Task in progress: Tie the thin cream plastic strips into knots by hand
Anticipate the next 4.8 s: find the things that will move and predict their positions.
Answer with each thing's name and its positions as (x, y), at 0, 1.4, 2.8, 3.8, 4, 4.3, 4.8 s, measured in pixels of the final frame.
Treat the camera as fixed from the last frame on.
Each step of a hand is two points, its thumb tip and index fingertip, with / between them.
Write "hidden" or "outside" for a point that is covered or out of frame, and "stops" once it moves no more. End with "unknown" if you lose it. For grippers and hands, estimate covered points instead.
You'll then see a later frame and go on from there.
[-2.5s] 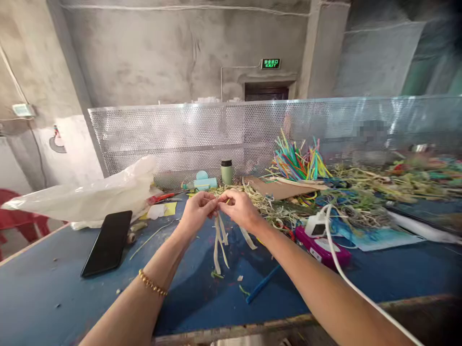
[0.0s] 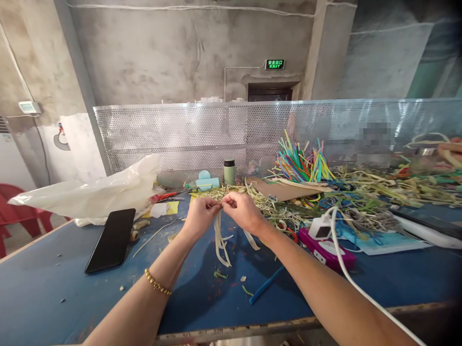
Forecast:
bunch of thin cream plastic strips: (219, 223) (219, 221) (216, 221) (221, 220) (218, 220) (213, 221) (209, 221)
left hand: (220, 206)/(222, 213) (218, 203)/(221, 209) (223, 205)/(225, 203) (222, 212)/(223, 217) (217, 206)/(216, 214) (210, 206)/(212, 211) (211, 206)/(215, 211)

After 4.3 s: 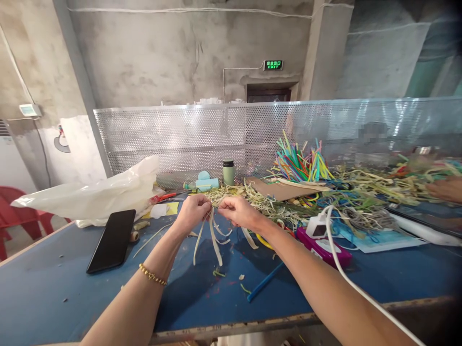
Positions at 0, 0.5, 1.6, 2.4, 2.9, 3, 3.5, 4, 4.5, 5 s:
bunch of thin cream plastic strips: (212, 221) (208, 221) (210, 219) (200, 214) (195, 212) (196, 213) (210, 223) (205, 216) (201, 215) (205, 214)
scissors with yellow and red handles: (263, 238) (263, 238) (263, 238) (263, 238) (263, 238) (263, 238) (264, 236) (269, 233) (284, 239) (260, 237)
left hand: (209, 206)/(210, 211) (210, 206)/(213, 211) (219, 202)/(215, 208) (207, 197)/(204, 199) (203, 192)/(200, 195) (206, 193)/(203, 196) (221, 204)/(218, 208) (214, 198)/(214, 199) (211, 197)/(209, 198) (215, 198)/(211, 198)
right hand: (218, 211)/(222, 215) (218, 212)/(219, 214) (220, 207)/(224, 210) (251, 194)/(248, 194) (262, 212)/(261, 216) (265, 194)/(264, 196) (270, 231)/(268, 236) (261, 233)/(264, 233) (266, 234)/(266, 230) (242, 211)/(241, 234)

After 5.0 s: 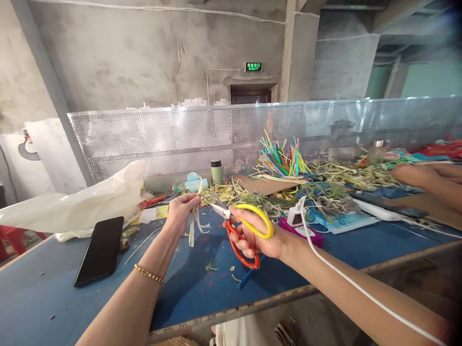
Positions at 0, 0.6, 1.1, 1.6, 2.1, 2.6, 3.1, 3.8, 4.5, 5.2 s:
bunch of thin cream plastic strips: (196, 213) (197, 213) (198, 213) (196, 216) (200, 217) (203, 218) (206, 217) (205, 217) (184, 225) (175, 218)
scissors with yellow and red handles: (238, 225) (229, 224) (228, 225) (233, 220) (233, 231) (232, 229) (232, 227) (236, 223) (232, 225) (245, 201)
left hand: (204, 198)/(201, 198) (207, 198)/(203, 200) (207, 199)/(202, 200) (200, 203)/(199, 198) (203, 206)/(205, 200) (204, 203)/(206, 197) (206, 202)/(208, 198) (204, 204)/(206, 200) (189, 205)/(188, 199) (167, 185)/(179, 191)
right hand: (230, 207)/(230, 228) (220, 208)/(219, 225) (217, 213)/(223, 229) (224, 210)/(231, 226) (220, 222)/(231, 236) (222, 219)/(232, 234) (221, 219)/(232, 233) (225, 215)/(234, 226) (223, 220)/(222, 218) (244, 198)/(246, 200)

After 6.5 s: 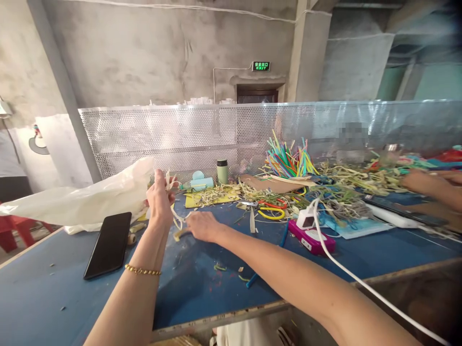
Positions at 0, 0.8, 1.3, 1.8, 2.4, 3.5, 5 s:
bunch of thin cream plastic strips: (173, 202) (189, 221) (185, 217) (194, 216) (219, 218) (201, 229) (224, 199)
left hand: (159, 167)/(176, 178) (192, 180)/(210, 192) (182, 180)/(198, 192) (185, 179)/(205, 191) (220, 199)/(220, 206) (218, 211)/(210, 210) (225, 204)/(222, 209)
right hand: (190, 229)/(189, 226) (203, 202)/(200, 200) (210, 221)/(212, 221) (220, 189)/(223, 198) (216, 193)/(221, 199) (214, 209)/(209, 212) (222, 185)/(223, 196)

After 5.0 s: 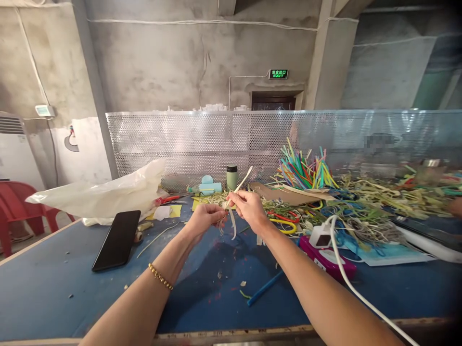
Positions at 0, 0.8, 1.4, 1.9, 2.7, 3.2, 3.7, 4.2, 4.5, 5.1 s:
bunch of thin cream plastic strips: (230, 207) (219, 210) (225, 208) (230, 214) (229, 212) (211, 208) (226, 220) stops
left hand: (230, 212)/(227, 217) (219, 203)/(219, 206) (225, 209)/(225, 209) (228, 209)/(227, 213) (229, 211)/(226, 216) (218, 198)/(215, 200) (229, 207)/(228, 211) (227, 204)/(226, 207) (227, 204)/(225, 205) (226, 209)/(226, 216)
right hand: (229, 192)/(229, 203) (224, 205)/(219, 205) (226, 195)/(226, 202) (227, 200)/(231, 202) (226, 195)/(226, 201) (233, 199)/(222, 192) (224, 197)/(225, 203) (225, 193)/(225, 206) (218, 204)/(224, 211) (225, 205)/(219, 205)

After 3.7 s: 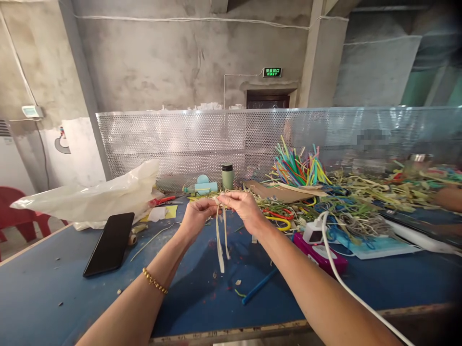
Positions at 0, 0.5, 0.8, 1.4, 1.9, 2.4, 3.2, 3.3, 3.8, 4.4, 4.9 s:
bunch of thin cream plastic strips: (220, 219) (216, 220) (217, 220) (217, 218) (217, 225) (216, 207) (212, 206) (210, 206) (208, 203) (210, 206) (212, 210)
left hand: (223, 207)/(222, 211) (220, 204)/(220, 206) (221, 204)/(219, 204) (220, 209)/(220, 215) (222, 216)/(218, 223) (215, 201)/(215, 202) (211, 202)/(211, 203) (206, 199)/(206, 200) (200, 193)/(197, 193) (203, 194)/(200, 195) (212, 199)/(210, 201)
right hand: (218, 197)/(219, 203) (219, 193)/(220, 205) (212, 203)/(218, 211) (219, 205)/(213, 204) (219, 207)/(221, 211) (218, 199)/(221, 206) (228, 199)/(228, 202) (231, 199)/(230, 201) (224, 200)/(226, 204) (222, 216)/(216, 212) (210, 210)/(214, 213)

